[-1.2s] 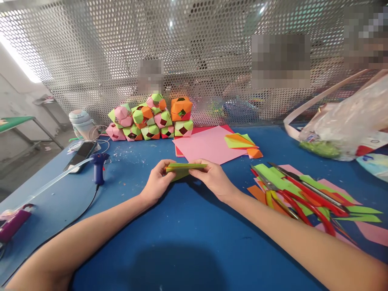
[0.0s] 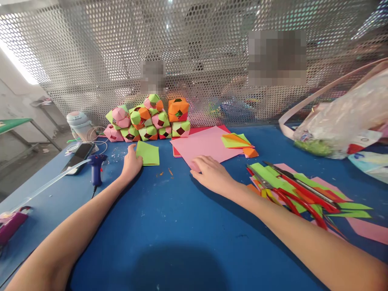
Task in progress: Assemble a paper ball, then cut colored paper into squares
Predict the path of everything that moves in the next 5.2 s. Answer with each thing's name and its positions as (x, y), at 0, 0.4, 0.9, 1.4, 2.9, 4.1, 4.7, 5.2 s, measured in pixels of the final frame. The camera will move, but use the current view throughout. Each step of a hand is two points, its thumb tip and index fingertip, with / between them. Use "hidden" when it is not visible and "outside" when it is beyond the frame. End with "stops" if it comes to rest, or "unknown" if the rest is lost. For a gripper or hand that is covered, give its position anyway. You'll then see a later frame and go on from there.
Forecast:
large pink paper sheet: (204, 145) (204, 145) (202, 142) (196, 150) (190, 159) (195, 166) (194, 172) (195, 180)
stack of green, orange and red paper pieces: (236, 141) (236, 141) (236, 141) (236, 141) (220, 147) (243, 126) (248, 139) (250, 144)
left hand: (139, 158)/(137, 145) (141, 159)/(142, 147) (172, 173)/(178, 170) (185, 162)/(184, 163) (167, 171)/(166, 167) (164, 177)/(162, 173) (159, 179)/(158, 176) (156, 185)/(155, 181)
right hand: (193, 171)/(190, 165) (195, 170)/(198, 166) (203, 159)/(205, 157) (191, 174)/(194, 173) (221, 159)/(218, 152) (245, 132)/(248, 127) (247, 147)/(248, 142) (246, 155)/(249, 154)

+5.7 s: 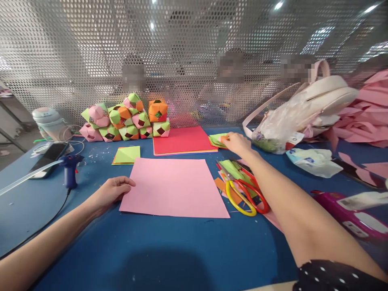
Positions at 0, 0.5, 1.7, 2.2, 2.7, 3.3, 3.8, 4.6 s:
large pink paper sheet: (173, 186) (175, 187) (170, 199) (170, 205) (176, 221) (180, 227) (172, 223) (175, 221)
small folded orange paper piece: (224, 139) (221, 147) stops
left hand: (136, 188)/(135, 187) (137, 193)/(136, 187) (128, 200)/(133, 195) (118, 194)/(123, 179) (114, 197)/(123, 189) (117, 201)/(120, 203) (110, 203)/(115, 204) (111, 204)/(113, 207)
right hand: (222, 139)/(226, 136) (218, 176)/(215, 174) (155, 175)/(147, 164) (151, 160)/(159, 162) (161, 183)/(159, 184) (168, 185)/(161, 188) (164, 228)/(150, 234) (170, 242)/(163, 248)

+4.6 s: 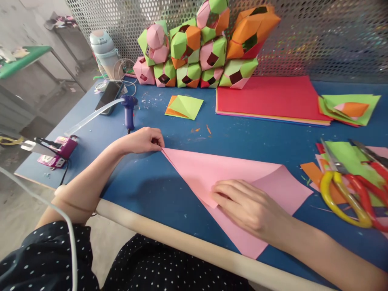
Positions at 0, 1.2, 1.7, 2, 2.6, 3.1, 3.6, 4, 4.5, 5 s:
left hand: (162, 149)/(162, 151) (162, 148)/(162, 150) (167, 144)/(165, 149) (167, 151)/(165, 154) (162, 149)/(164, 153) (158, 149)/(164, 152) (162, 149)/(165, 152) (176, 162)/(170, 163) (195, 180)/(173, 152) (192, 178)/(169, 157)
right hand: (223, 199)/(211, 200) (227, 204)/(214, 199) (228, 205)/(216, 203) stops

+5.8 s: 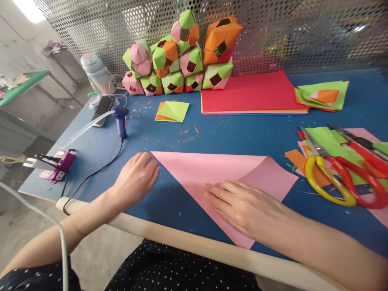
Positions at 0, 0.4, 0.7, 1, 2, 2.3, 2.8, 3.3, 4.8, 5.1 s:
large pink paper sheet: (223, 178) (220, 176) (219, 175) (218, 168) (221, 182) (223, 180) (225, 200) (215, 179) (258, 58) (231, 138)
left hand: (158, 168)/(156, 169) (221, 246)/(207, 214) (232, 264)/(210, 208) (239, 275)/(213, 209) (240, 280)/(208, 211) (213, 214)/(204, 213) (205, 179)/(214, 164) (192, 184)/(177, 154) (200, 74)/(214, 54) (201, 154)/(210, 154)
right hand: (223, 201)/(208, 199) (220, 204)/(206, 197) (227, 206)/(214, 202) (207, 196)/(191, 186) (227, 188)/(221, 154) (225, 181)/(228, 148) (208, 182)/(206, 156) (211, 186)/(217, 156) (387, 52)/(339, 72) (255, 158)/(228, 157)

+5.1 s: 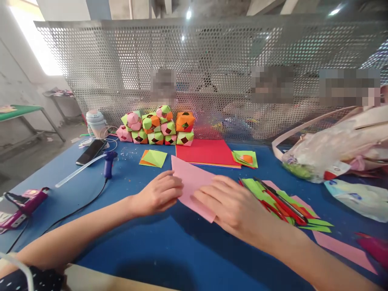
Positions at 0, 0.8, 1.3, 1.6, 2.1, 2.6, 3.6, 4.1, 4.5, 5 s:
large pink paper sheet: (195, 185) (184, 187) (189, 180) (188, 176) stops
left hand: (177, 196)/(183, 197) (159, 196)/(162, 199) (165, 191)/(160, 197) (161, 179)/(159, 183) (161, 174)/(157, 178) (161, 175)/(159, 178) (160, 177)/(159, 177) (160, 176)/(158, 176) stops
right hand: (209, 200)/(195, 199) (213, 196)/(205, 197) (213, 197)/(209, 195) (209, 189)/(212, 193) (205, 181)/(207, 183) (207, 184)/(212, 187) (205, 182)/(207, 181) (206, 182)/(209, 178) (206, 182)/(209, 183) (206, 185)/(207, 187)

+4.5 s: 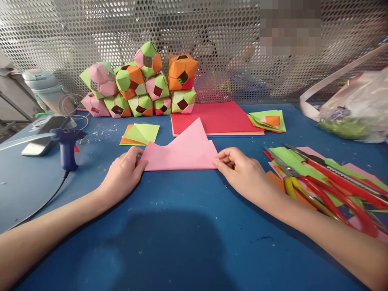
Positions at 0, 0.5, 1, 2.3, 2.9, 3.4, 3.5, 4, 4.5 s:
left hand: (146, 161)/(144, 159) (145, 163)/(142, 157) (145, 163)/(145, 158) (149, 167)/(178, 170) (146, 168)/(171, 170) (135, 185)/(145, 183) (133, 186)/(140, 187) (123, 185)/(133, 187) (129, 182)/(132, 187)
right hand: (215, 161)/(219, 161) (216, 165)/(216, 168) (215, 165)/(215, 167) (214, 165)/(181, 166) (214, 168)/(186, 168) (238, 175)/(212, 173) (242, 175)/(216, 174) (241, 169)/(223, 173) (209, 181)/(202, 179)

